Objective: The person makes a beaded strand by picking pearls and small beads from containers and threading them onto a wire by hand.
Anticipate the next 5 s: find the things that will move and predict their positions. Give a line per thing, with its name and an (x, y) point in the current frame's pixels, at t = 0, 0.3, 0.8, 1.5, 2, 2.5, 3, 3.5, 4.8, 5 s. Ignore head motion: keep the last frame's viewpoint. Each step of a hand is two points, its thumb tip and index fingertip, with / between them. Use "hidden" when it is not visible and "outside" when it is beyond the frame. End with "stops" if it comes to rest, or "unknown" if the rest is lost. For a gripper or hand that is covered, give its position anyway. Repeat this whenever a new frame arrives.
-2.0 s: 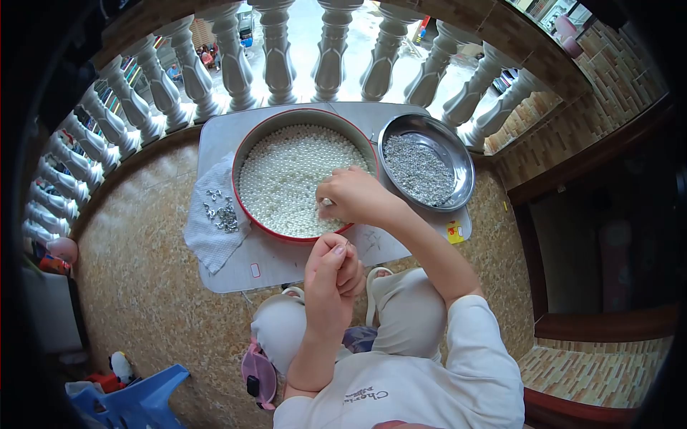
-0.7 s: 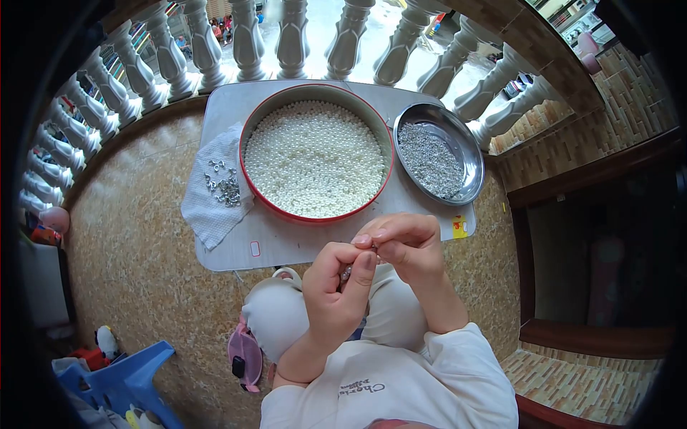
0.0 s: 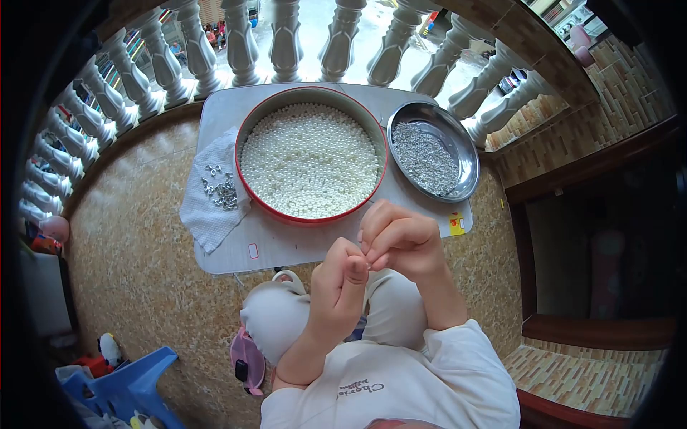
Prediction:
beaded wire strand: (366, 261) (367, 249) (351, 257) (328, 270) (331, 279) (333, 277) (336, 276) (355, 247) (348, 260) (347, 262)
white pearl: hidden hidden hidden hidden hidden hidden hidden hidden (368, 195) (378, 228)
left hand: (369, 258)/(369, 266) (357, 246)/(361, 251) (344, 239)/(348, 240) (348, 252)/(345, 253) (351, 258)/(343, 262) unknown
right hand: (368, 266)/(369, 258) (396, 181)/(396, 167) (415, 163)/(415, 159) (359, 252)/(358, 237) (365, 254)/(360, 250) unknown

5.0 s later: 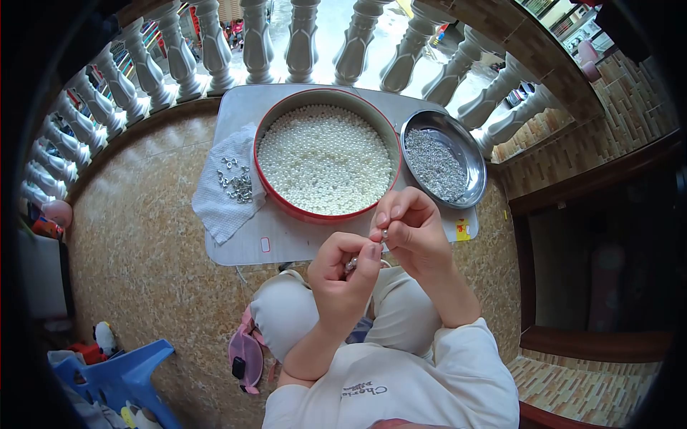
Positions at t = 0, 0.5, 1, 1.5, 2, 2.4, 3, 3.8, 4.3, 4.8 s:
beaded wire strand: (351, 265) (350, 265) (354, 264) hidden hidden hidden (323, 243) (323, 260) (340, 238) (353, 228)
small silver bead: hidden hidden hidden hidden hidden hidden (349, 222) (349, 235) (341, 237) hidden
left hand: (372, 246)/(370, 249) (378, 251)/(369, 254) (382, 248)/(373, 254) (354, 231)/(360, 237) (340, 213)/(339, 221) (316, 203)/(313, 210) (339, 226)/(338, 228) (343, 243)/(339, 246) (330, 238)/(335, 242) (342, 222)/(348, 231)
right hand: (388, 231)/(396, 213) (396, 232)/(401, 216) (397, 234)/(405, 217) (360, 232)/(367, 230) (397, 153)/(401, 154) (390, 154)/(389, 149) (351, 224)/(347, 209) (352, 240)/(351, 226) (348, 248)/(349, 233) (351, 206)/(351, 198)

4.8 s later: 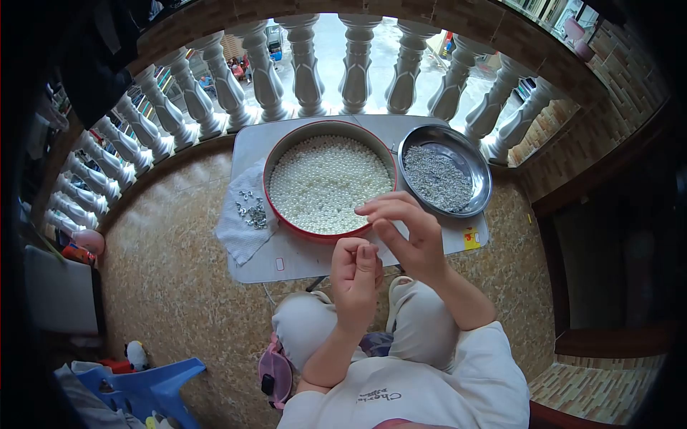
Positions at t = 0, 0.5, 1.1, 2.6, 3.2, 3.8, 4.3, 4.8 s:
beaded wire strand: (376, 249) (370, 260) (364, 274) hidden hidden hidden hidden (364, 279)
left hand: (364, 244)/(371, 252) (377, 252)/(380, 258) (375, 254)/(376, 255) (358, 256)/(365, 260) (361, 251)/(362, 258) (380, 252)/(380, 258) (391, 248)/(398, 251) (376, 253)/(378, 253)
right hand: (372, 228)/(371, 221) (345, 209)/(346, 207) (391, 237)/(383, 229) (370, 257)/(365, 255) (440, 189)/(440, 184) (434, 185)/(434, 182) (455, 176)/(453, 170) (389, 250)/(385, 232)

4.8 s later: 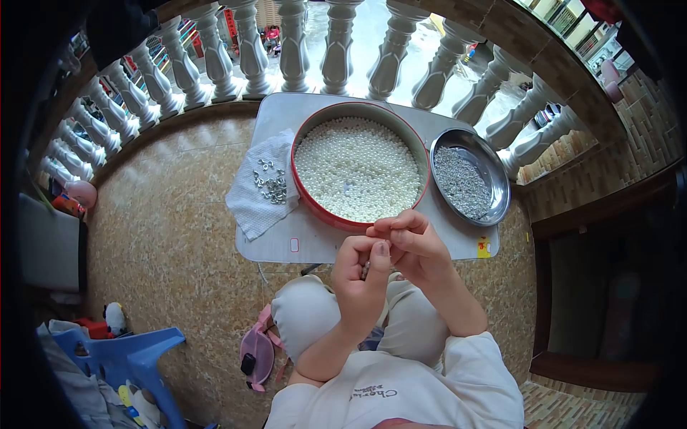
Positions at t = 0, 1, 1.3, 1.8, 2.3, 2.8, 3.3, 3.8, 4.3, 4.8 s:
beaded wire strand: (365, 270) (375, 237) (382, 262) (400, 237) hidden hidden hidden (349, 264) (333, 269) (333, 271)
left hand: (382, 245)/(383, 246) (368, 240)/(375, 244) (370, 237)/(388, 242) (389, 240)/(398, 240) (339, 237)/(347, 238) (339, 229)/(347, 233) (350, 242)/(357, 245) (377, 248)/(377, 247) (362, 251)/(356, 256) unknown
right hand: (395, 244)/(394, 225) (383, 243)/(382, 234) (397, 251)/(396, 251) (402, 238)/(404, 239) (345, 207)/(347, 208) (342, 190)/(343, 186) (360, 215)/(358, 210) (388, 228)/(383, 223) (377, 234)/(369, 229) (378, 240)/(374, 232)

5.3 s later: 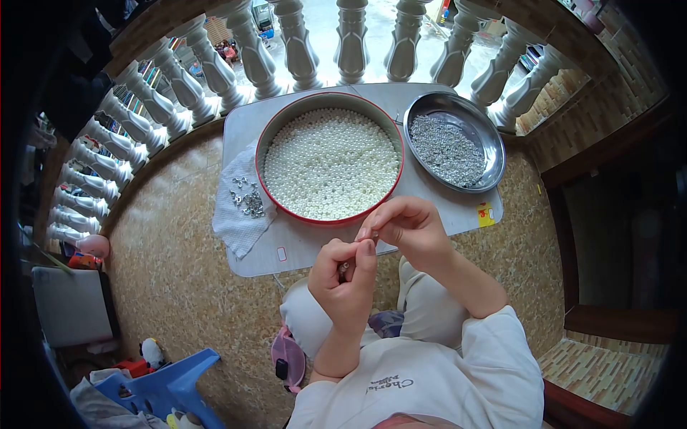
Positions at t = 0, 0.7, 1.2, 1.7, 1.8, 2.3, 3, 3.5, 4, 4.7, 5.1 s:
beaded wire strand: (343, 270) hidden hidden hidden hidden (365, 260) (364, 269) (381, 246) (372, 250) (360, 255) (350, 258)
left hand: (368, 244)/(363, 254) (369, 237)/(375, 243) (358, 235)/(364, 241) (358, 232)/(366, 239) (362, 233)/(369, 238) (385, 240)/(382, 241) (381, 247)/(375, 253) (368, 241)/(372, 242) (358, 229)/(366, 235) (373, 230)/(374, 227) (367, 236)/(366, 238)
right hand: (376, 235)/(377, 229) (375, 233)/(382, 227) (438, 162)/(440, 164) (447, 152)/(446, 152) (451, 148)/(448, 149) (394, 227)/(388, 220) (395, 246)/(391, 232) (388, 239)/(379, 233) (355, 159)/(351, 157) (373, 209)/(369, 203) (376, 225)/(372, 218)

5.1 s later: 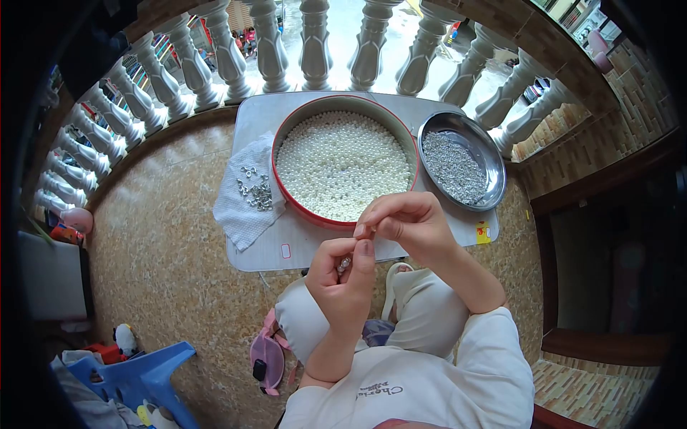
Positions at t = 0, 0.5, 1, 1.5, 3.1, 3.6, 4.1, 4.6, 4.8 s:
beaded wire strand: (345, 264) (352, 269) (360, 271) (363, 272) hidden hidden hidden (348, 268) (355, 268)
white pearl: (374, 228) (381, 233) (390, 236) (391, 238) hidden hidden hidden hidden hidden
left hand: (364, 244)/(362, 246) (375, 247)/(370, 250) (384, 250)/(379, 253) (386, 250)/(381, 253) (356, 233)/(365, 239) (363, 234)/(371, 238) (364, 233)/(370, 237) (364, 248)/(363, 251) (370, 245)/(369, 250)
right hand: (375, 234)/(372, 227) (384, 243)/(389, 227) (395, 246)/(400, 229) (395, 246)/(399, 230) (434, 172)/(439, 173) (438, 165)/(438, 162) (404, 183)/(403, 175) (374, 245)/(384, 230) (383, 248)/(394, 233)

